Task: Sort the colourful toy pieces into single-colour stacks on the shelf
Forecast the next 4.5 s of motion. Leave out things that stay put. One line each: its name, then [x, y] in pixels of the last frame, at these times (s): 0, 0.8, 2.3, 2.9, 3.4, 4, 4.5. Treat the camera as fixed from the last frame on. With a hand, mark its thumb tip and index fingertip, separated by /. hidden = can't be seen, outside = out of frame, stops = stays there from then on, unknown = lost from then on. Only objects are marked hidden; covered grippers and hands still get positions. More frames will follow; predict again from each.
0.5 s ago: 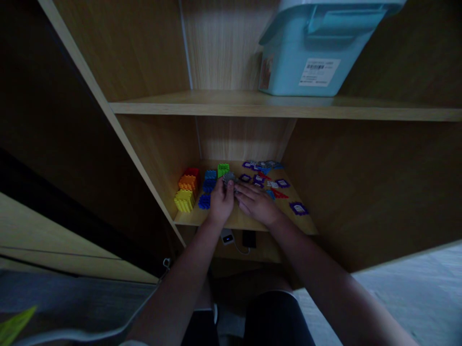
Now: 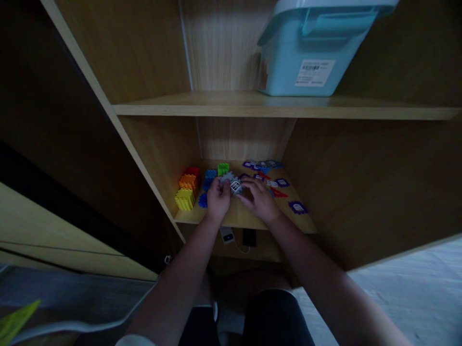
right hand: [238, 196]/[238, 186] [247, 185]/[247, 180] [241, 192]/[241, 186] [241, 189]/[240, 184] [240, 186]/[240, 181] [239, 188]/[239, 184] [239, 190]/[241, 182]

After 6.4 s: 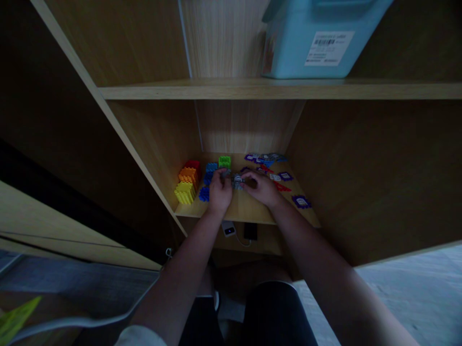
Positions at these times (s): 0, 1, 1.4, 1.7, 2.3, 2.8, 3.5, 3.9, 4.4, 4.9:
plain grey square toy tile: [226, 173] [241, 175] [245, 175] [245, 175] [239, 171] [240, 173] [239, 178] stops
left hand: [228, 176]/[227, 171] [239, 179]/[239, 177] [249, 185]/[241, 168] [249, 184]/[242, 170] [240, 178]/[235, 168] [225, 174]/[228, 170] [229, 183]/[232, 174] stops
right hand: [241, 184]/[241, 180] [244, 179]/[246, 178] [250, 173]/[254, 185] [251, 171]/[253, 185] [244, 179]/[247, 169] [243, 178]/[248, 172] [243, 183]/[245, 175] [241, 185]/[244, 175] stops

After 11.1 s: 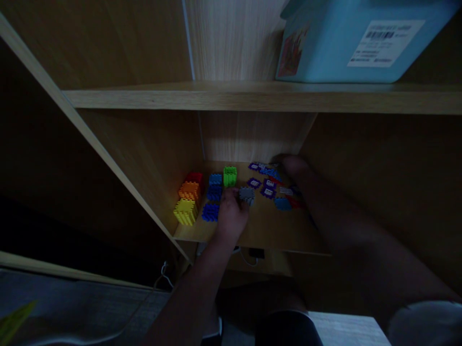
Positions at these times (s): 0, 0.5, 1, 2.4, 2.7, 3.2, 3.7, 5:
grey square toy tile with window sticker: hidden [267, 155] [263, 159] [262, 162] [264, 161] [255, 181] [245, 190] [252, 185]
grey square toy tile with window sticker: hidden hidden hidden hidden [261, 161] [250, 182] [237, 189] [238, 186]
left hand: [241, 203]/[240, 192] [240, 203]/[240, 192] [240, 204]/[240, 193] [240, 203]/[238, 192] [238, 200]/[237, 191] [248, 196]/[241, 184] [242, 193]/[237, 184] [235, 189]/[233, 184]
right hand: [279, 165]/[274, 162] [272, 159]/[268, 155] [263, 165]/[257, 161] [264, 169]/[267, 166] [265, 168]/[272, 166] [259, 188]/[266, 190] [248, 201]/[251, 199] [255, 193]/[262, 187]

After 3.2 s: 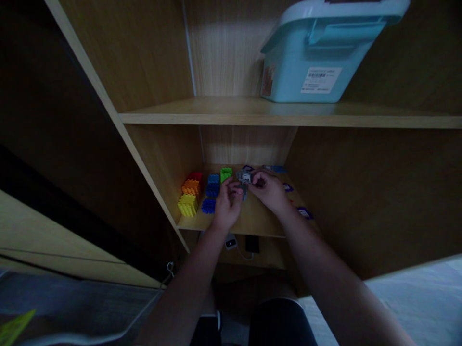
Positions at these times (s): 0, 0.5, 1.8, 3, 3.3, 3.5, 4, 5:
grey square toy tile with window sticker: [245, 178] [238, 185] [244, 181] [240, 188] [240, 188] [240, 189] hidden hidden
grey square toy tile with window sticker: [242, 179] [230, 184] [232, 182] [230, 184] [230, 184] [230, 183] [238, 187] [238, 189]
left hand: [239, 190]/[234, 180] [235, 187]/[231, 181] [229, 184]/[228, 181] [228, 185]/[226, 183] [228, 184]/[226, 183] [228, 185]/[226, 182] [233, 188]/[232, 183] [231, 184]/[234, 187]
right hand: [249, 184]/[255, 185] [240, 194]/[243, 193] [246, 188]/[252, 183] [244, 194]/[246, 187] [244, 194]/[246, 187] [244, 194]/[246, 187] [247, 192]/[247, 184] [242, 195]/[245, 189]

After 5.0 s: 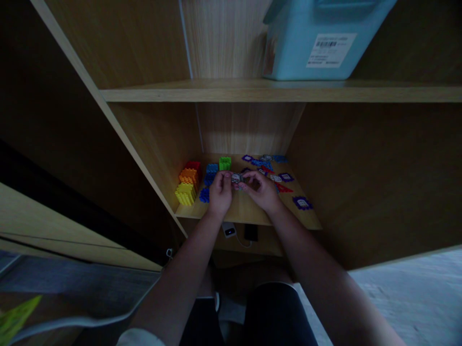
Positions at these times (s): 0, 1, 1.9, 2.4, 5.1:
left hand: [229, 173]/[232, 177] [228, 178]/[230, 176] [231, 184]/[231, 177] [230, 186]/[231, 177] [233, 188]/[234, 179]
right hand: [240, 184]/[244, 178] [243, 181]/[245, 175] [243, 182]/[244, 176] [264, 171]/[260, 171] unknown

